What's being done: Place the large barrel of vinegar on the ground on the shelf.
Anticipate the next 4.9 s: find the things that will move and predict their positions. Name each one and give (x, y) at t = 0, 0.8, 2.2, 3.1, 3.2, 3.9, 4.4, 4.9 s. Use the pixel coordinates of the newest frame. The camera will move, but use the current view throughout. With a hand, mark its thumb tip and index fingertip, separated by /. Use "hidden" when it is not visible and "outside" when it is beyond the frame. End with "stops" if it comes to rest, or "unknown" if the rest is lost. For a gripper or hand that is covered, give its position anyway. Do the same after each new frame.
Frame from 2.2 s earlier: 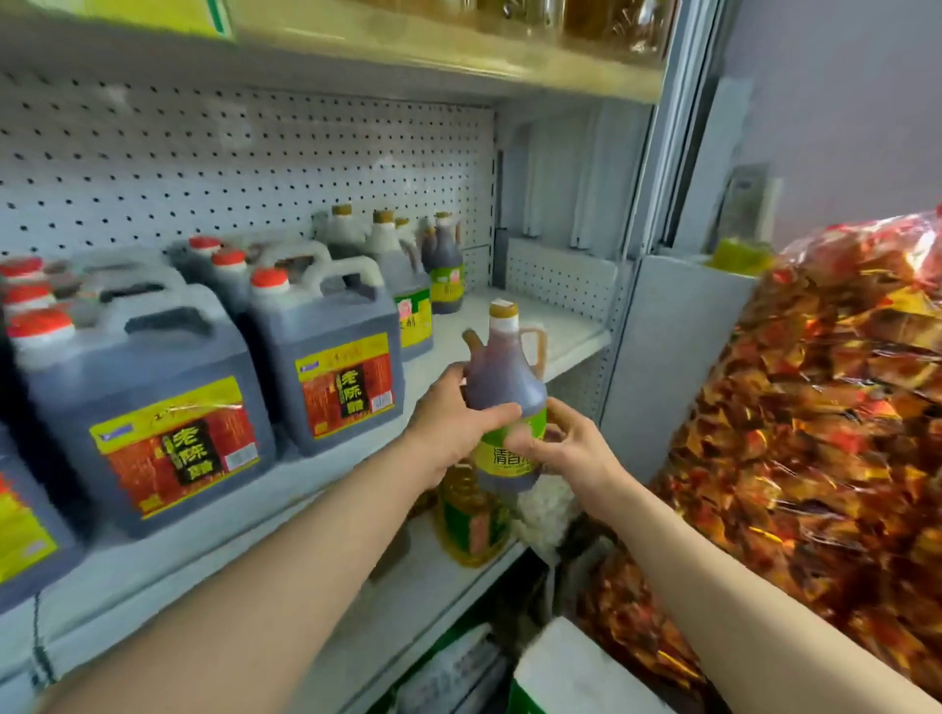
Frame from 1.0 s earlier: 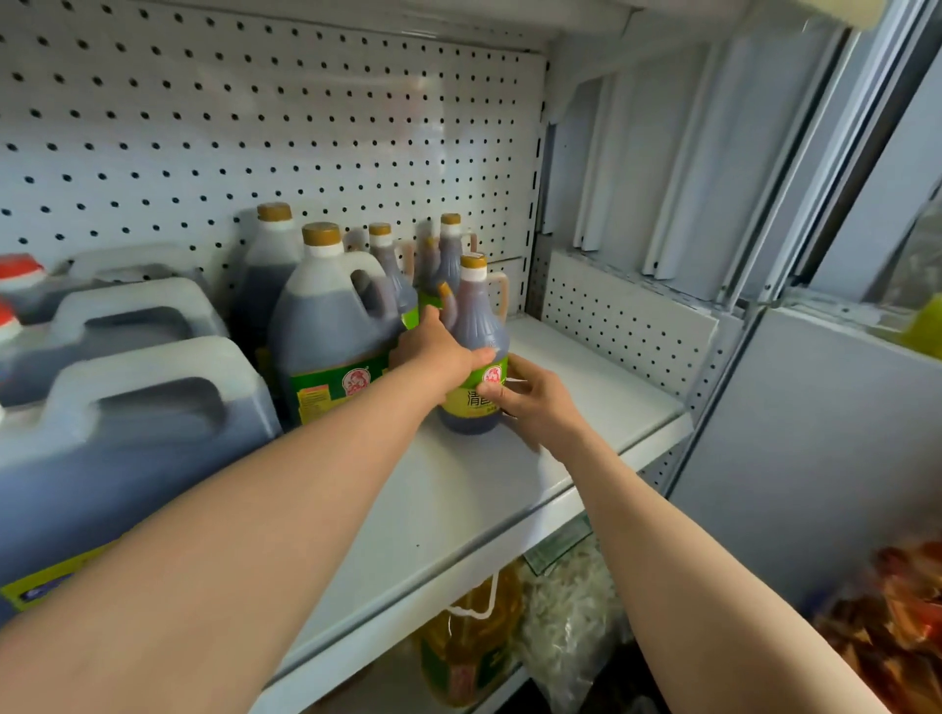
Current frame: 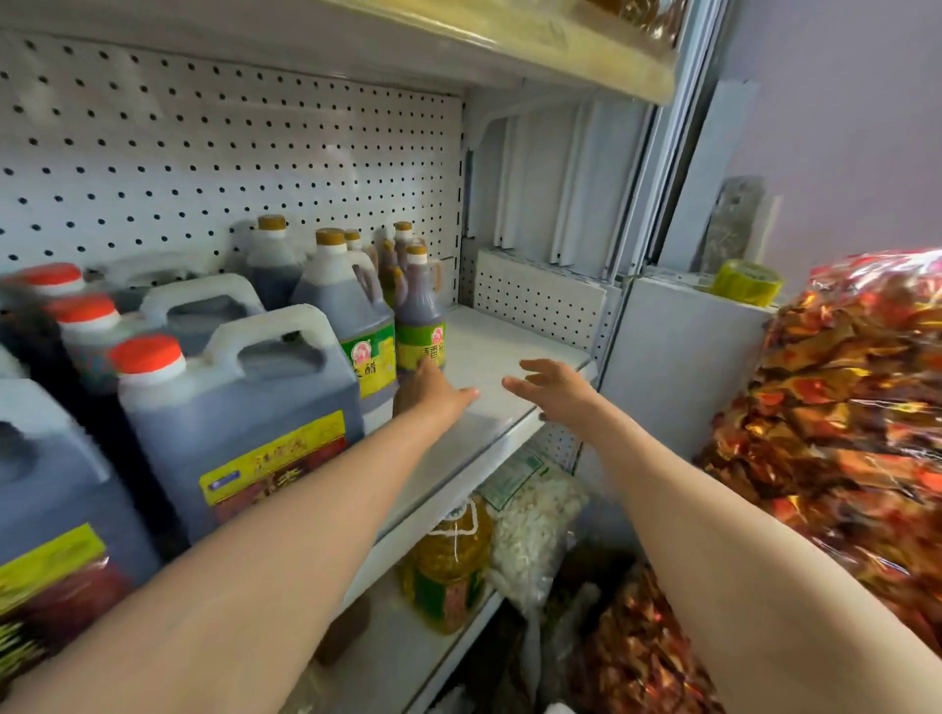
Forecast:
left hand: (475, 388)/(428, 365) outside unknown

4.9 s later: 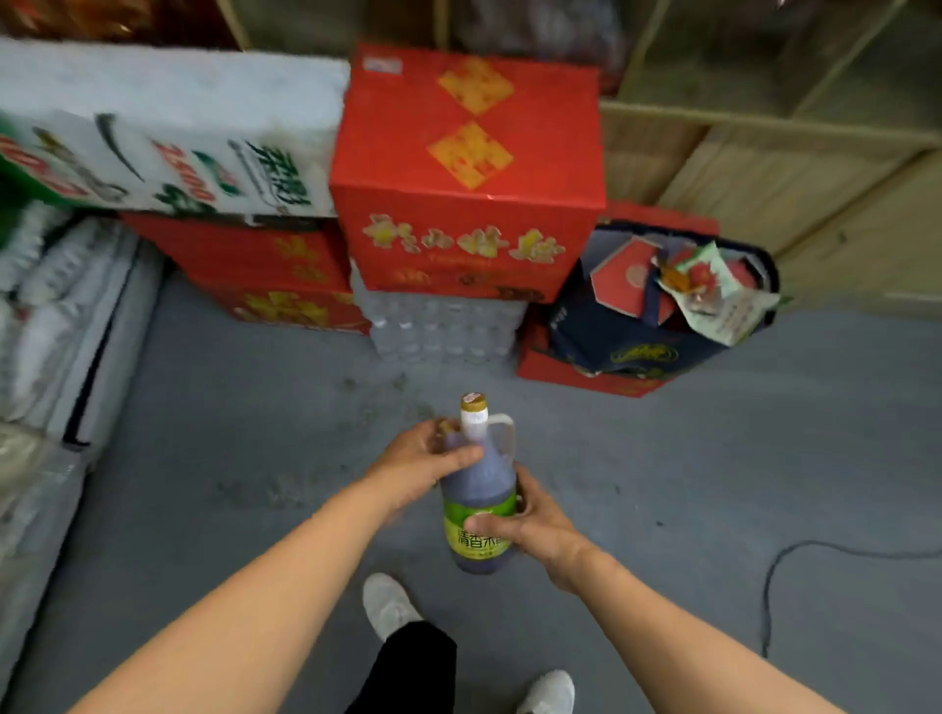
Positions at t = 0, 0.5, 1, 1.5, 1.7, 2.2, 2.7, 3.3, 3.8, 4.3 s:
small spouted vinegar bottle with green-yellow label: (478, 489) outside outside hidden hidden outside outside outside outside outside
left hand: (493, 458)/(467, 439) outside unknown
right hand: (469, 538)/(487, 478) outside/(42, 166) outside unknown

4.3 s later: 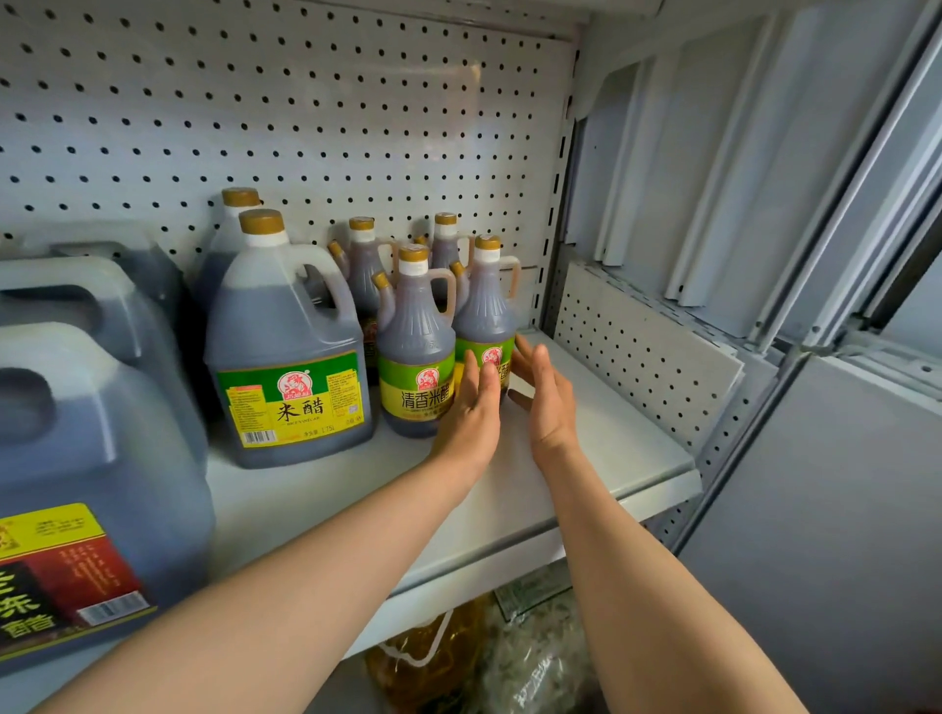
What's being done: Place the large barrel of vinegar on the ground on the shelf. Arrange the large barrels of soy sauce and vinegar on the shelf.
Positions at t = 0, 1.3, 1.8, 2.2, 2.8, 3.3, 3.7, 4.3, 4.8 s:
small spouted vinegar bottle with green-yellow label: (415, 347) (407, 338) (402, 332) stops
rice vinegar jug with gold cap and green-yellow label: (287, 346) (287, 346) (287, 346) (287, 346) (282, 344) (269, 343) (269, 347) (250, 354) (250, 354)
left hand: (488, 361)/(468, 344) (406, 395)/(379, 365) (409, 387)/(377, 358) (358, 419)/(352, 401) (274, 416)/(213, 403) (270, 420)/(204, 409) (273, 425)/(211, 413) (230, 443)/(237, 402) outside
right hand: (536, 346)/(512, 340) (462, 384)/(444, 373) (449, 375)/(433, 356) (441, 382)/(428, 368) (357, 389)/(361, 370) (352, 391)/(348, 366) (346, 393)/(348, 370) (296, 400)/(293, 393) outside/(91, 246)

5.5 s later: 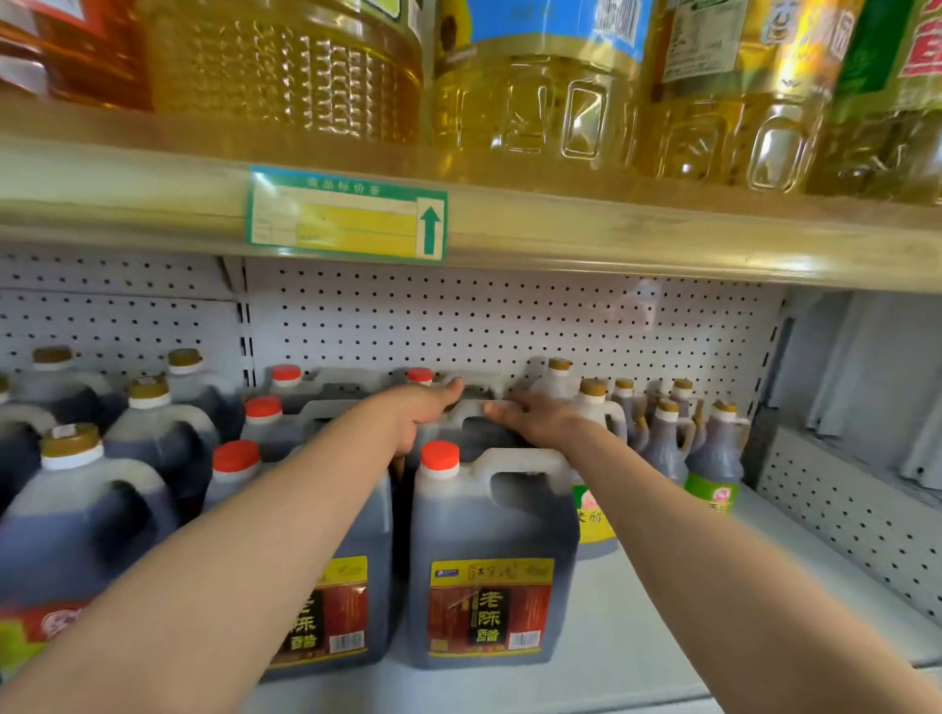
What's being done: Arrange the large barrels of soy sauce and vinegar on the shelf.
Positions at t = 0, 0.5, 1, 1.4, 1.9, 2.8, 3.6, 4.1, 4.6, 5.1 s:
square aged vinegar jug with red cap: (492, 559) (492, 559) (492, 559) (492, 559) (488, 558) (488, 536) (484, 543) stops
square aged vinegar jug with red cap: (302, 562) (302, 562) (302, 562) (302, 562) (302, 562) (302, 562) (302, 562) (320, 546) (322, 545) (321, 556)
left hand: (470, 377)/(450, 403) (468, 361)/(438, 393) (465, 356)/(439, 378) (468, 367)/(433, 379) (466, 557)/(407, 528) (453, 554)/(397, 555) (374, 610)/(385, 653) (248, 635)/(211, 590) (240, 625)/(213, 577) (206, 400)/(249, 413)
right hand: (486, 401)/(501, 399) (487, 406)/(495, 409) (490, 398)/(498, 401) (544, 403)/(539, 420) (545, 577)/(543, 548) (537, 549)/(544, 543) (512, 609)/(521, 630) (337, 639)/(395, 604) (339, 634)/(389, 608) (325, 375)/(333, 400)

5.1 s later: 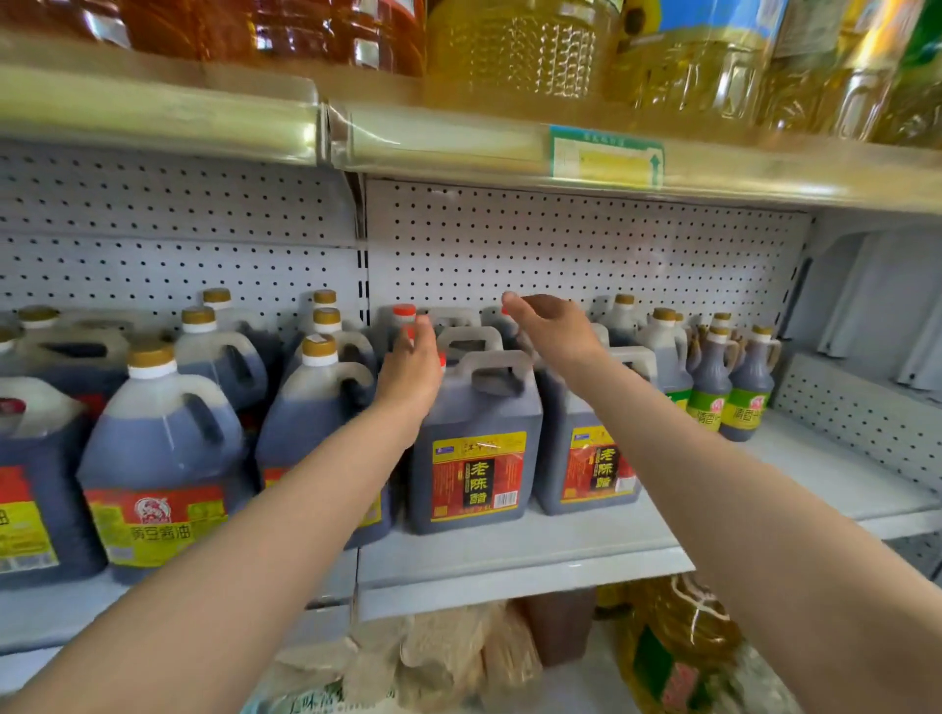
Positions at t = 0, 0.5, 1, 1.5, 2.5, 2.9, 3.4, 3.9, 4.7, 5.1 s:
left hand: (418, 313)/(423, 330) (426, 310)/(423, 332) (420, 315)/(415, 332) (419, 312)/(407, 334) (447, 361)/(432, 365) (443, 360)/(430, 356) (442, 359)/(426, 354) (469, 385)/(422, 358) (600, 455)/(546, 441) (593, 452)/(544, 440)
right hand: (505, 292)/(502, 314) (455, 332)/(470, 339) (461, 326)/(472, 336) (459, 327)/(468, 333) (463, 362)/(480, 364) (457, 358)/(475, 357) (456, 357)/(476, 350) (536, 317)/(560, 297) (620, 454)/(623, 456) (620, 453)/(624, 456)

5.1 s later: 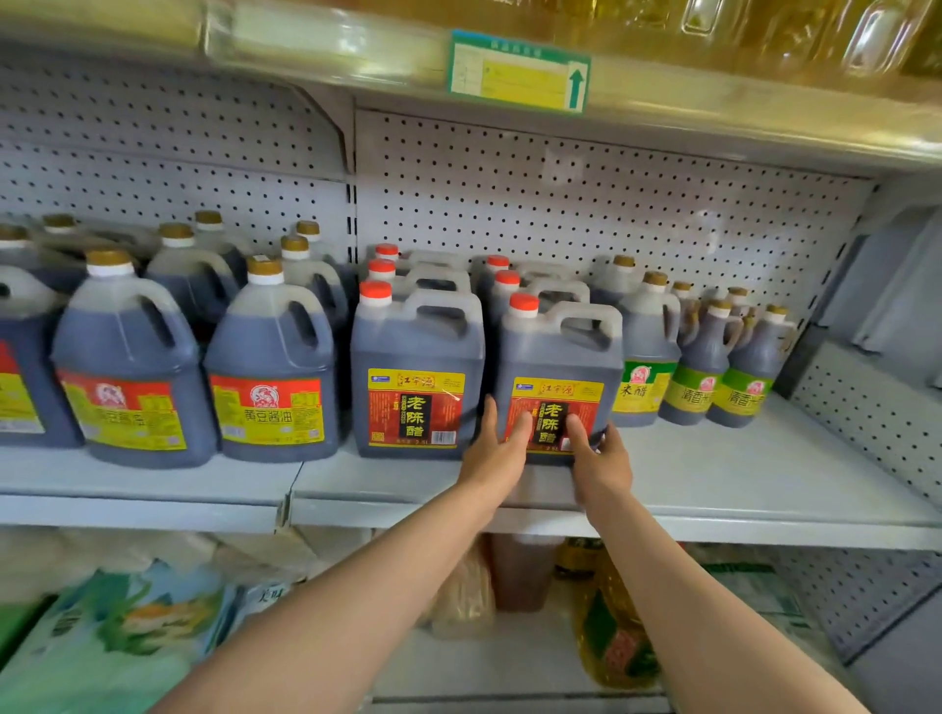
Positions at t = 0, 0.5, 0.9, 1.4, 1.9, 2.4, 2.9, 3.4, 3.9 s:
rounded soy sauce jug with gold cap and red-yellow label: (306, 291) (306, 291) (306, 291) (306, 291) (306, 291) (300, 294) (299, 296) (296, 294) (256, 280)
left hand: (528, 406)/(491, 390) (292, 432)/(292, 432) (229, 433)/(216, 400) (204, 417)/(212, 386) (191, 205)/(221, 215) (290, 229)/(290, 243) (295, 234)/(292, 245) (293, 232)/(291, 243) (251, 257)/(268, 278)
right hand: (572, 416)/(582, 421) (361, 430)/(361, 424) (310, 417)/(342, 411) (301, 409)/(320, 407) (308, 216)/(321, 229) (291, 258)/(320, 279) (306, 266)/(324, 282) (305, 265)/(323, 281) (300, 259)/(320, 252)

